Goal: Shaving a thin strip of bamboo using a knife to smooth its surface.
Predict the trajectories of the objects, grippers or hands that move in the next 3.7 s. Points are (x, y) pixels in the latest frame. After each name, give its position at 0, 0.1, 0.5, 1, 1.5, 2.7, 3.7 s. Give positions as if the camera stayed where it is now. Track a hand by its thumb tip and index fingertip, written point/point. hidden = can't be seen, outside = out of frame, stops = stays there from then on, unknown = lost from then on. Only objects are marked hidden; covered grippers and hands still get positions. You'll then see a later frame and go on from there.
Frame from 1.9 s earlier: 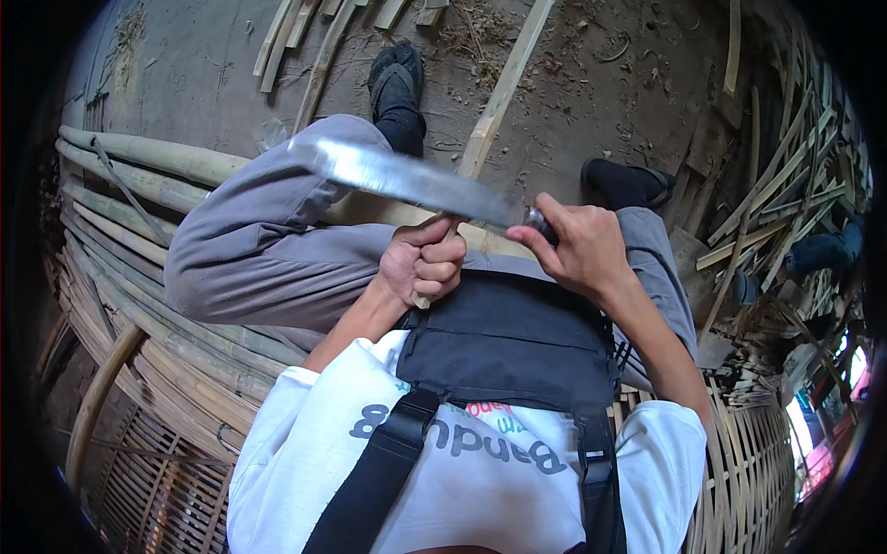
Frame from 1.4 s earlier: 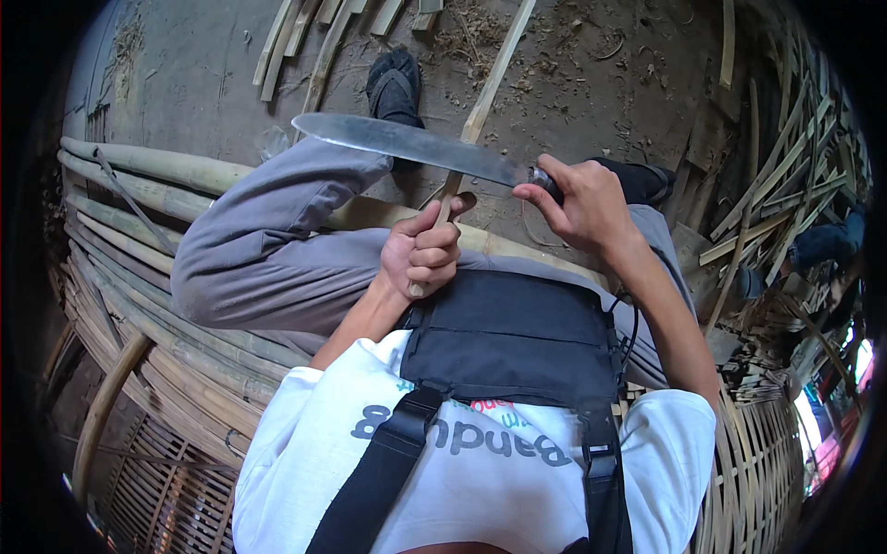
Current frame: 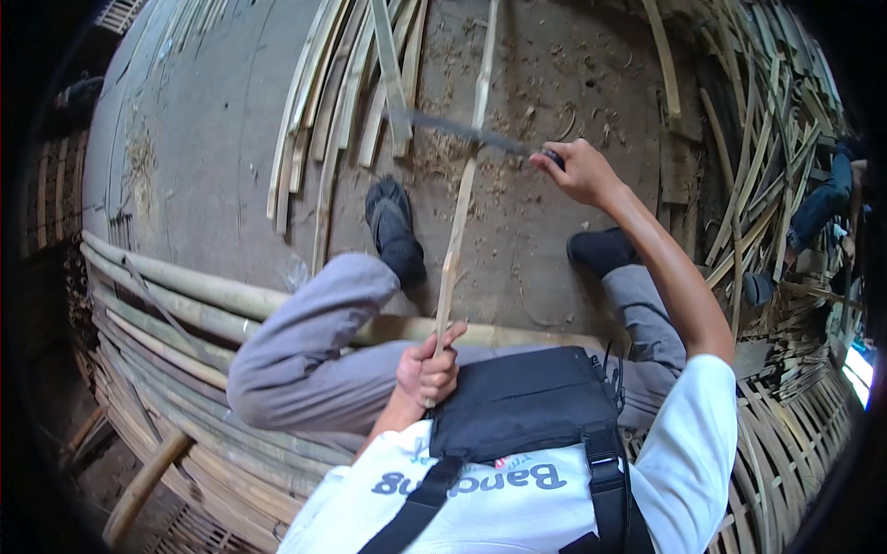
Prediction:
large steel knife with dark handle: (482, 137) (456, 131) (469, 128) (491, 31) (516, 0) (409, 290) (420, 286)
long thin pale bamboo strip: (468, 173) (457, 160) (462, 160) (469, 121) (457, 132) (435, 167) (444, 186)
left hand: (424, 335)/(436, 344) (421, 339)/(432, 349) (402, 351)/(415, 365) (391, 357)/(407, 369) (387, 356)/(401, 367) (410, 319)/(408, 292) (434, 317)/(443, 307)
right hand: (526, 166)/(547, 174) (519, 136)/(536, 149) (526, 132)/(545, 144) (516, 50)/(533, 68) (529, 18)/(547, 31) (474, 317)/(501, 288) (475, 298)/(504, 272)

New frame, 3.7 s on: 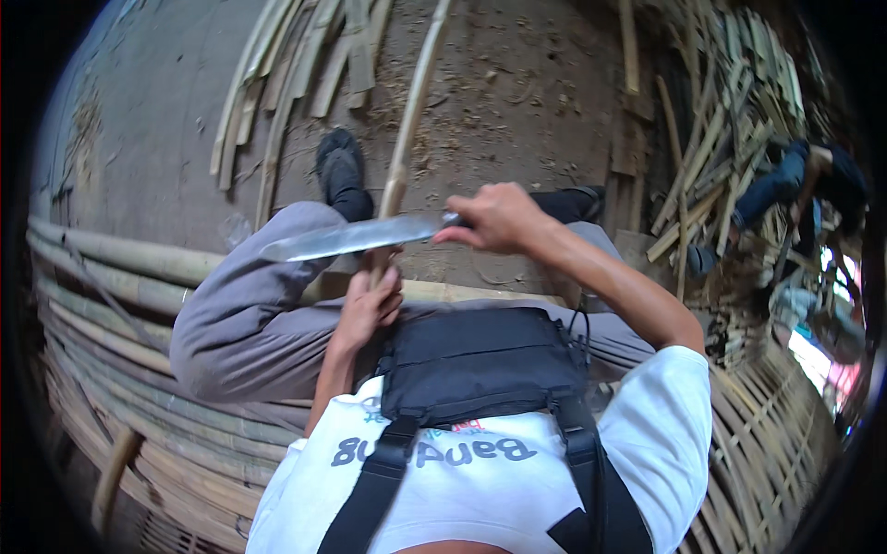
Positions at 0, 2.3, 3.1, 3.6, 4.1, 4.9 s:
large steel knife with dark handle: (377, 234) (435, 96) outside (457, 30) outside (459, 40)
long thin pale bamboo strip: (407, 132) (434, 88) (438, 74) (451, 68) (434, 67) (431, 79)
left hand: (391, 266)/(400, 257) (414, 278)/(411, 266) (411, 281)/(408, 277) (412, 283)/(412, 280) (404, 279)/(400, 280) (415, 268)/(410, 260)
right hand: (436, 245)/(463, 221) (488, 90)/(510, 99) outside/(530, 17) (498, 42)/(518, 57) outside (488, 59)/(507, 77)

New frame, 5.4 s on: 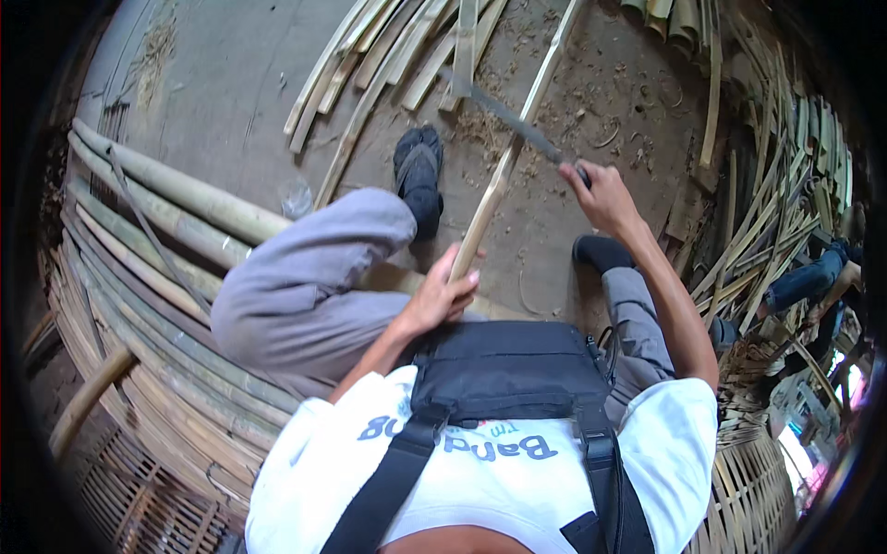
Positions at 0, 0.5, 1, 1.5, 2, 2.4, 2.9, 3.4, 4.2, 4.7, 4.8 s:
large steel knife with dark handle: (527, 133) (559, 254) (492, 397) (499, 389) (490, 400) (510, 353) (510, 302) (515, 246) (579, 23) (553, 69) (577, 42)
long thin pale bamboo strip: (520, 132) (546, 191) (565, 207) (566, 203) (564, 219) (570, 207) (538, 183) (521, 182) (527, 120) (524, 127) (529, 120)
left hand: (479, 279)/(484, 256) (497, 290)/(541, 251) (526, 263)/(543, 245) (525, 272)/(533, 248) (529, 277)/(539, 250) (526, 287)/(537, 261) (462, 284)/(484, 287) (461, 277)/(470, 297) (436, 292)/(450, 308) stops
right hand: (566, 163)/(584, 183) (606, 289)/(619, 301) (567, 401)/(598, 377) (568, 402)/(604, 377) (563, 408)/(596, 380) (580, 360)/(610, 348) (559, 317)/(584, 307) (571, 262)/(588, 266) (598, 63)/(612, 95) (598, 117)/(610, 130) (610, 89)/(620, 109)

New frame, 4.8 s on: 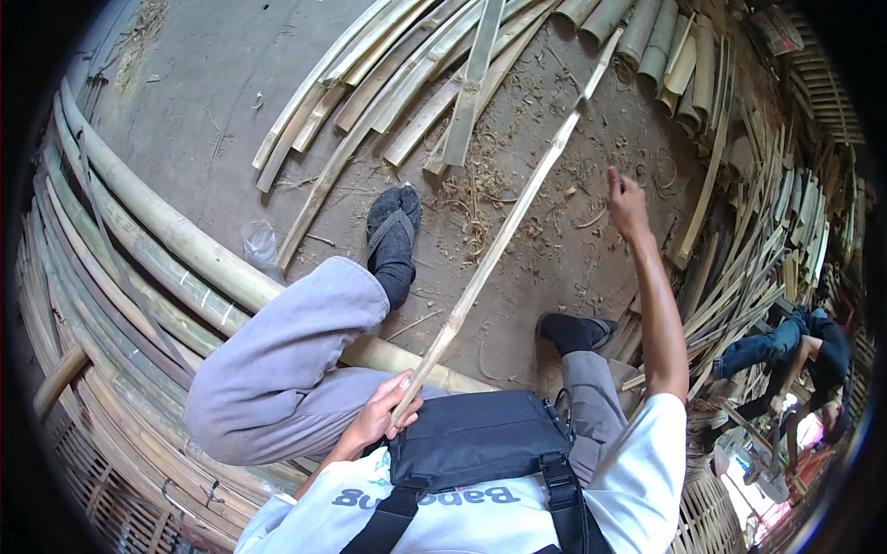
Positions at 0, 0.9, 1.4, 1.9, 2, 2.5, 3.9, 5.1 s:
large steel knife with dark handle: (593, 125) (588, 272) (558, 345) (588, 309) (568, 275) (545, 256) stops
long thin pale bamboo strip: (521, 208) (553, 134) (497, 81) hidden hidden hidden hidden hidden
wide bamboo slat with dark patch: (715, 159) (715, 159) (715, 159) (715, 159) (715, 159) (706, 163) (483, 303) (465, 365)
left hand: (406, 378)/(419, 394) (400, 370)/(398, 367) (375, 295)/(359, 283) (313, 262)/(318, 200) (254, 328)/(252, 277) (191, 384)/(190, 370) unknown
right hand: (609, 172)/(613, 191) (586, 291)/(584, 311) (555, 354)/(545, 369) (560, 330)/(568, 332) (545, 302)/(557, 303) (687, 232)/(704, 238) (665, 398)/(677, 396) (673, 468)/(712, 446)

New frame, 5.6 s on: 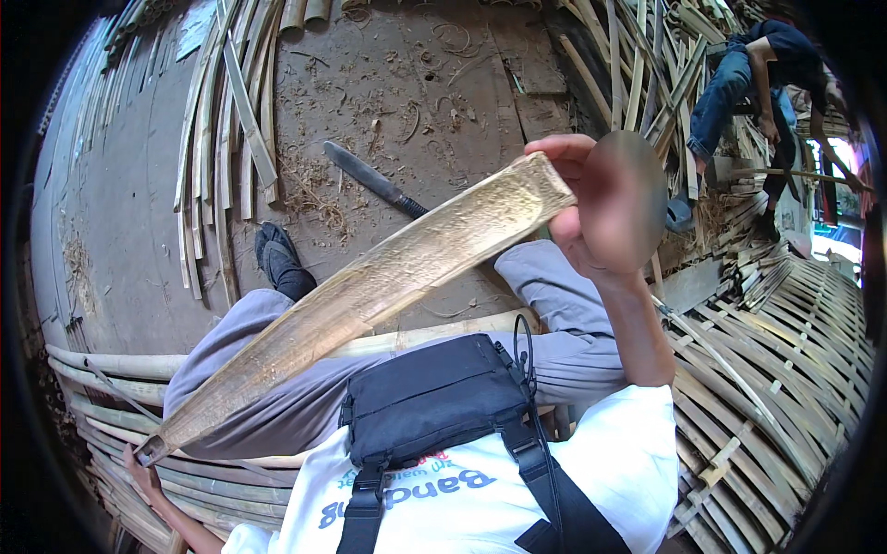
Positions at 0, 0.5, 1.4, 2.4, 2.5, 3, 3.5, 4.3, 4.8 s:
large steel knife with dark handle: (384, 188) (384, 188) (376, 186) (402, 187) (401, 187) (481, 182) (325, 367) (351, 245) (383, 157)
wide bamboo slat with dark patch: (358, 298) (356, 306) (140, 358) (200, 398) (198, 410) (184, 371) (191, 368) (290, 261) (304, 223)
left hand: (141, 449)/(128, 441) (149, 447)/(146, 445) (148, 389)/(123, 349) (225, 481)/(215, 474) (236, 472)/(230, 471) (312, 412)/(330, 392) (316, 412)/(329, 410) (285, 438)/(290, 414) (282, 438)/(290, 404)
right hand: (564, 245)/(537, 147) (581, 215)/(524, 145) (415, 218)/(416, 186) (426, 207)/(436, 203) (429, 211)/(443, 216) (518, 253)/(526, 267) (443, 387)/(459, 358) (421, 257)/(440, 241) (431, 190)/(453, 185)

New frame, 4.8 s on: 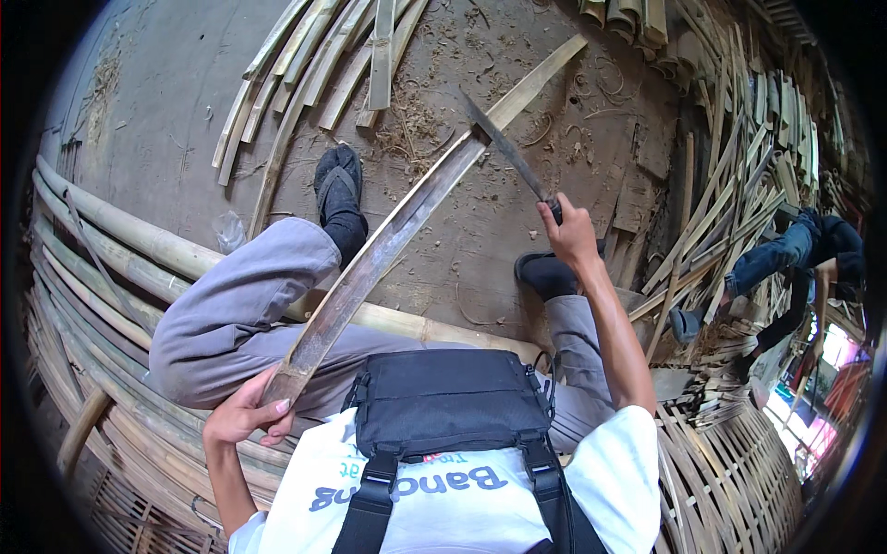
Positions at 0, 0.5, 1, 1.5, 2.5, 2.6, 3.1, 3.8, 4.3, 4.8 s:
large steel knife with dark handle: (513, 155) (512, 159) (461, 178) (443, 195) (497, 130) (457, 150) (515, 132) (480, 152) (580, 127) (550, 151)
wide bamboo slat with dark patch: (432, 190) (425, 186) (423, 182) (420, 182) (439, 177) (430, 184) (437, 180) (440, 189) (454, 200) (456, 214)
left hand: (291, 409)/(305, 366) (290, 407)/(303, 360) (288, 410)/(301, 377) (289, 410)/(301, 375) (289, 408)/(302, 373) (288, 411)/(303, 373) (287, 406)/(300, 370) (281, 418)/(294, 389) (262, 419)/(270, 394) (325, 264)/(313, 232)
right hand: (536, 211)/(552, 215) (533, 213)/(547, 223) (515, 229)/(537, 227) (517, 219)/(539, 215) (530, 166)/(542, 174) (507, 193)/(526, 195) (542, 168)/(559, 180) (545, 169)/(557, 174) (585, 158)/(590, 172) (551, 191)/(556, 202)

